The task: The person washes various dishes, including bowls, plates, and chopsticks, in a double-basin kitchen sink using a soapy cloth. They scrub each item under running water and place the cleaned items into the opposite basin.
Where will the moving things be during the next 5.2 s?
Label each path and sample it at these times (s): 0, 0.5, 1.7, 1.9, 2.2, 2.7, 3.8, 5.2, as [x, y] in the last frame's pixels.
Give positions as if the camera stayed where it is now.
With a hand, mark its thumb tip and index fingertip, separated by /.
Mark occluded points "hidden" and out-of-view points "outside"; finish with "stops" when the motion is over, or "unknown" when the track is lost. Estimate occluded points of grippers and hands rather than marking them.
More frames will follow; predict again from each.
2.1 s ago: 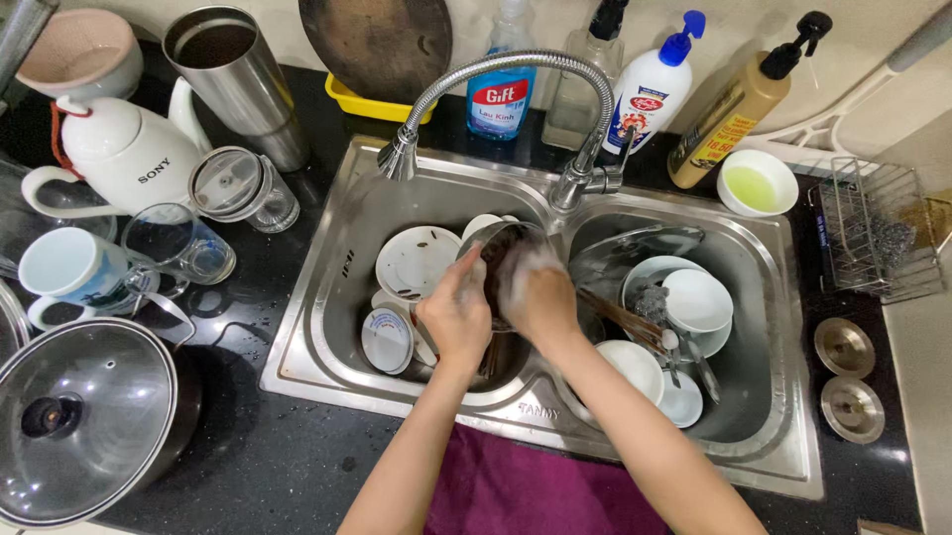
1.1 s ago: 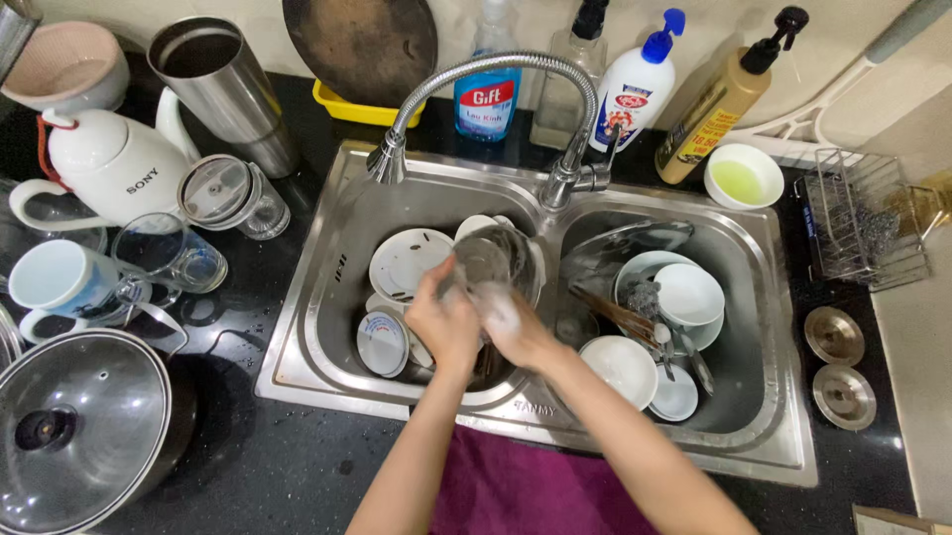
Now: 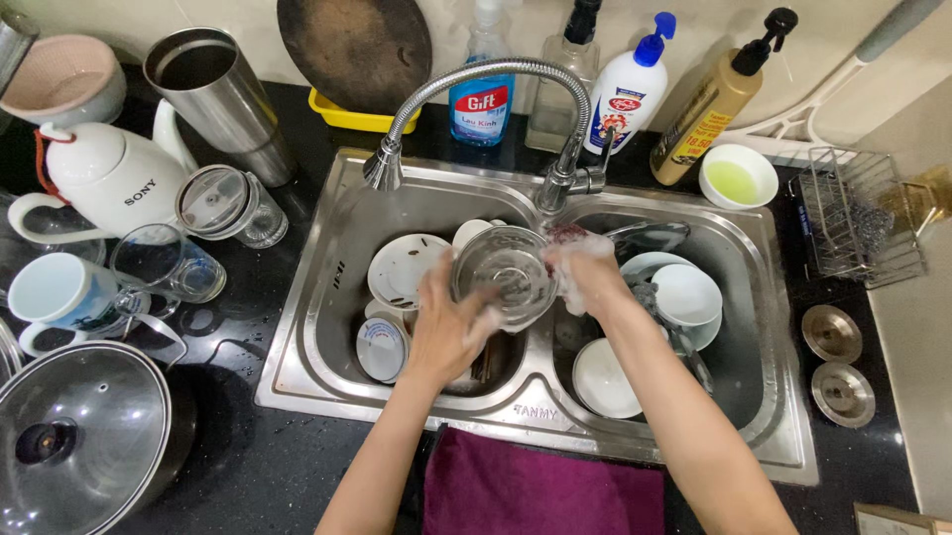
dark red soapy cloth: [565, 247] [540, 266] [497, 263] [554, 245] [546, 302] [677, 279] [682, 285] [540, 267]
clear glass bowl: [506, 276] [512, 287] [484, 277] [498, 272] [502, 257] [669, 235] [687, 287] [687, 287]
small white dish with blue pattern: [382, 349] [382, 349] [382, 349] [382, 349] [382, 349] [382, 349] [386, 355] [481, 306]
left hand: [494, 314]/[483, 287] [492, 286]/[487, 300] [446, 266]/[479, 279] [422, 264]/[453, 255] [453, 262]/[484, 235] [563, 296]/[574, 292] [382, 328]/[378, 318] [458, 287]/[455, 277]
right hand: [549, 253]/[545, 254] [533, 276]/[532, 250] [496, 239]/[491, 220] [561, 204]/[537, 211] [566, 263]/[552, 262] [692, 238]/[705, 234] [699, 254]/[693, 251] [540, 270]/[558, 222]

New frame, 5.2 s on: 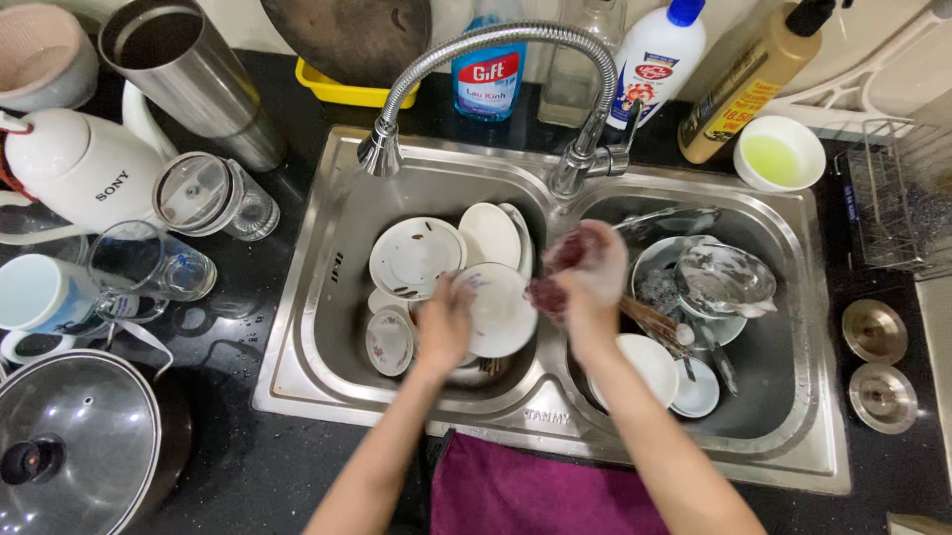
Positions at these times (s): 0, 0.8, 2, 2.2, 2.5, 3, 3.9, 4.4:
dark red soapy cloth: [561, 272] [531, 275] [562, 255] [560, 348] [612, 277] [540, 333] [592, 282] [598, 273]
small white dish with blue pattern: [492, 309] [517, 293] [572, 320] [550, 289] [547, 283] [532, 301] hidden hidden
white rice paddle: [390, 305] [390, 305] [390, 305] [390, 305] [390, 305] [390, 305] [390, 305] [412, 332]
left hand: [467, 286]/[463, 273] [492, 268]/[510, 272] [558, 289]/[544, 282] [510, 260]/[511, 263] [529, 273]/[521, 260] [500, 258]/[512, 288] [394, 324]/[399, 317] [394, 317]/[395, 313]
right hand: [560, 275]/[582, 220] [527, 290]/[514, 262] [591, 268]/[559, 256] [586, 295]/[559, 279] [582, 264]/[611, 246] [534, 345]/[533, 334] [582, 275]/[594, 272] [594, 253]/[596, 257]

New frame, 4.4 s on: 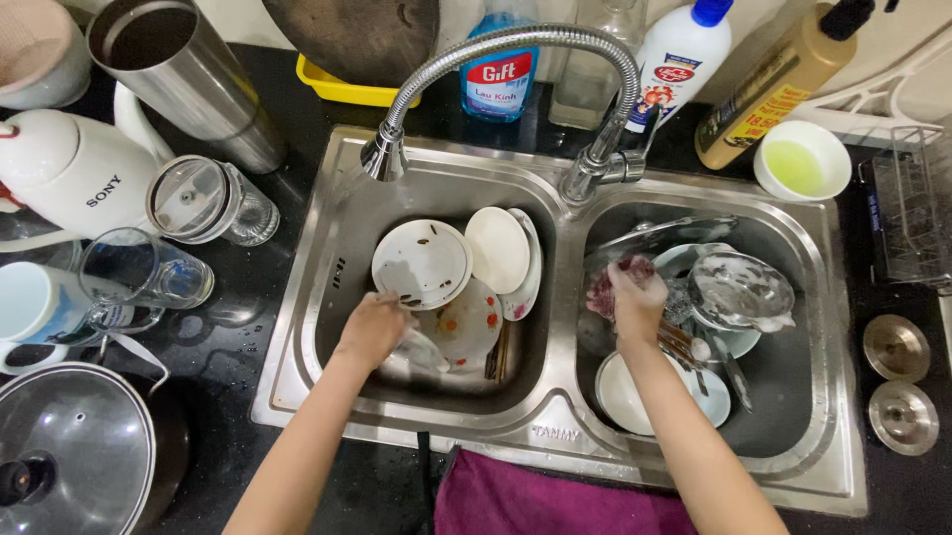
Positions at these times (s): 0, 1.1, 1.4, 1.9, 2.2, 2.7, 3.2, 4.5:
dark red soapy cloth: [614, 287] [505, 314] [517, 324] [562, 316] [569, 302] [580, 283] [526, 343] [613, 285]
small white dish with pink floral pattern: [409, 345] [531, 323] [504, 322] [514, 335] [532, 332] [527, 327] [514, 324] hidden
white rice paddle: [419, 345] [405, 320] stops
left hand: [401, 326]/[401, 321] [481, 296]/[502, 310] [471, 296]/[488, 298] [500, 298]/[496, 289] [509, 285]/[511, 278] [517, 303]/[502, 284] [488, 291]/[502, 288] [447, 322]/[445, 310]
right hand: [610, 266]/[612, 270] [490, 325]/[487, 304] [518, 340]/[513, 332] [537, 306]/[548, 299] [560, 273]/[527, 266] [548, 287]/[570, 270] [511, 394]/[512, 354] [602, 290]/[605, 290]

